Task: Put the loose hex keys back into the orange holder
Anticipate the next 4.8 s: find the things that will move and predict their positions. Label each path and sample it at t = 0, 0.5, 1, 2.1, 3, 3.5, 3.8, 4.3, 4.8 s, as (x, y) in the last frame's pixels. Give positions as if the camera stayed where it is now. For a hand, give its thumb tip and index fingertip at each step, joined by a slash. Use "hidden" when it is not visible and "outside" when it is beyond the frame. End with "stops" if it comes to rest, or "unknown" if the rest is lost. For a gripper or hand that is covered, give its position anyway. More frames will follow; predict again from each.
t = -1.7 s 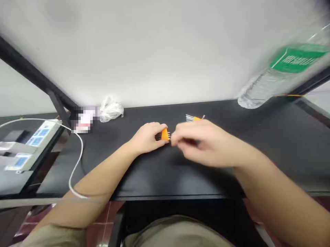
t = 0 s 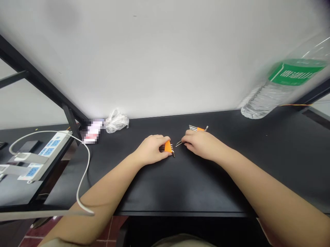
orange hex key holder: (168, 147) (169, 147) (169, 148) (172, 146) (169, 145) (169, 146) (170, 147) (174, 150) (171, 145)
small silver hex key: hidden hidden hidden hidden (183, 145) (176, 142) (176, 143) hidden hidden
left hand: (170, 154)/(170, 146) (172, 154)/(171, 146) (174, 155)/(173, 147) (178, 156)/(178, 146) (171, 152)/(174, 140) (172, 153)/(174, 141) (173, 155)/(175, 144) (178, 158)/(180, 146) (173, 153)/(175, 139)
right hand: (187, 144)/(185, 145) (190, 147)/(190, 149) (185, 145)/(181, 149) (175, 141)/(178, 151) (192, 148)/(193, 151) (186, 144)/(184, 147) (184, 144)/(181, 148) (176, 142)/(182, 146) (189, 146)/(190, 148)

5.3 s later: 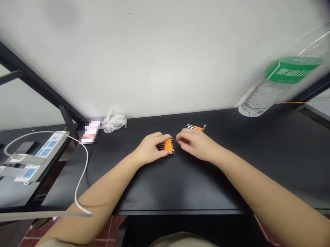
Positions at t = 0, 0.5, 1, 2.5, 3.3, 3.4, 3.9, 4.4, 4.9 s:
orange hex key holder: (169, 145) (172, 149) (167, 145) (155, 133) stops
orange hex key holder: (198, 129) (198, 129) (197, 132) (174, 152) (174, 150) (174, 149) (175, 145) (169, 145) (167, 145)
bunch of silver hex keys: (191, 127) (191, 127) (191, 128) (169, 153) (169, 152) (169, 151) (169, 145) (182, 139) (191, 148)
left hand: (171, 153)/(174, 139) (174, 157)/(178, 142) (170, 153)/(173, 141) (175, 157)/(171, 150) (170, 141)/(168, 150) (173, 143)/(173, 144) (180, 153)/(175, 142) (174, 152)/(167, 143) (173, 152)/(166, 144)
right hand: (182, 143)/(181, 145) (178, 143)/(174, 145) (196, 126)/(197, 123) (181, 156)/(177, 154) (172, 141)/(179, 149) (172, 137)/(178, 147) (174, 131)/(175, 143) (184, 122)/(192, 134) (179, 133)/(192, 141)

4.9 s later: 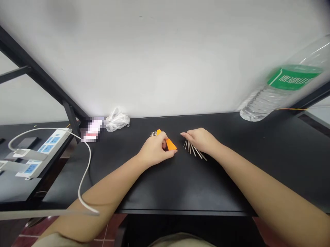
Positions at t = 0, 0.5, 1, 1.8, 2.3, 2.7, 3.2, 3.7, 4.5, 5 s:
bunch of silver hex keys: (194, 149) (194, 150) (192, 150) (184, 151) (183, 143) (182, 139) stops
large silver hex key: hidden hidden hidden hidden hidden (180, 148) (175, 145) (171, 149) stops
left hand: (176, 152)/(169, 144) (176, 153)/(169, 145) (175, 153)/(169, 145) (175, 153)/(169, 145) (173, 151)/(167, 144) stops
right hand: (182, 134)/(194, 143) (182, 135)/(190, 139) (201, 150)/(188, 148) (189, 148)/(177, 144) (190, 146)/(186, 142) (191, 148)/(190, 150) (186, 145)/(180, 147) (187, 144)/(184, 144) (189, 142)/(188, 146) (189, 142)/(186, 146)

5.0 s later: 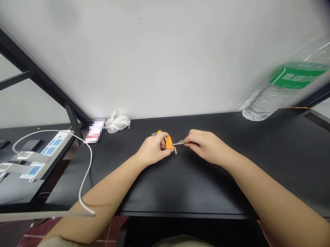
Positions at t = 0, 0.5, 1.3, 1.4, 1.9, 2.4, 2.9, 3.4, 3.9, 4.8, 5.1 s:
orange hex key holder: (169, 143) (169, 143) (172, 145) (172, 145) (171, 142) (170, 143) (170, 145) (173, 150) (171, 146) stops
large silver hex key: (170, 148) (170, 148) (172, 151) (172, 151) (172, 148) (171, 148) (171, 151) (174, 155) (172, 151) stops
left hand: (172, 151)/(170, 139) (172, 151)/(170, 139) (173, 154)/(174, 143) (173, 153)/(174, 142) (173, 150)/(174, 135) (173, 150)/(173, 136) (174, 153)/(174, 139) (175, 155)/(176, 148) (174, 153)/(175, 140) stops
right hand: (189, 143)/(187, 147) (189, 144)/(186, 147) (186, 147)/(184, 147) (190, 145)/(187, 145) (193, 147)/(193, 150) (188, 144)/(184, 146) (189, 145)/(182, 147) (182, 152)/(176, 153) (191, 144)/(188, 144) (189, 148)/(187, 151) (189, 148)/(185, 150)

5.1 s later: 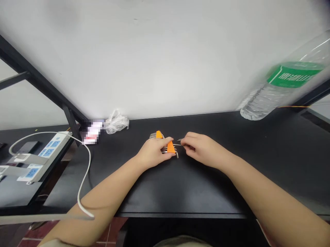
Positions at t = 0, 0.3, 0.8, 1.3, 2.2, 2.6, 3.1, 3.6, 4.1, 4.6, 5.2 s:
small silver hex key: hidden hidden hidden hidden hidden (184, 148) (178, 144) (178, 143) (178, 143) (179, 143) hidden
right hand: (188, 148)/(184, 150) (186, 149)/(182, 151) (181, 149)/(178, 148) (179, 148)/(175, 148) (191, 141)/(187, 141) (194, 150)/(194, 152) (189, 147)/(188, 150) (188, 145)/(186, 148) (188, 144)/(186, 147) (188, 143)/(185, 146) (184, 148)/(178, 150)

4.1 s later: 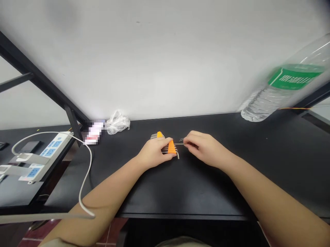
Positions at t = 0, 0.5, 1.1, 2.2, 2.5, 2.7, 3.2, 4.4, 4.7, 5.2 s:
small silver hex key: hidden hidden hidden (188, 145) (182, 145) (179, 146) hidden hidden hidden hidden
small silver hex key: hidden hidden hidden (183, 138) (183, 138) (183, 138) hidden (181, 145) stops
right hand: (189, 145)/(187, 148) (189, 144)/(186, 147) (185, 149)/(179, 151) (196, 147)/(197, 151) (190, 149)/(190, 151) (187, 147)/(187, 151) (183, 150)/(178, 153) (189, 149)/(188, 151) stops

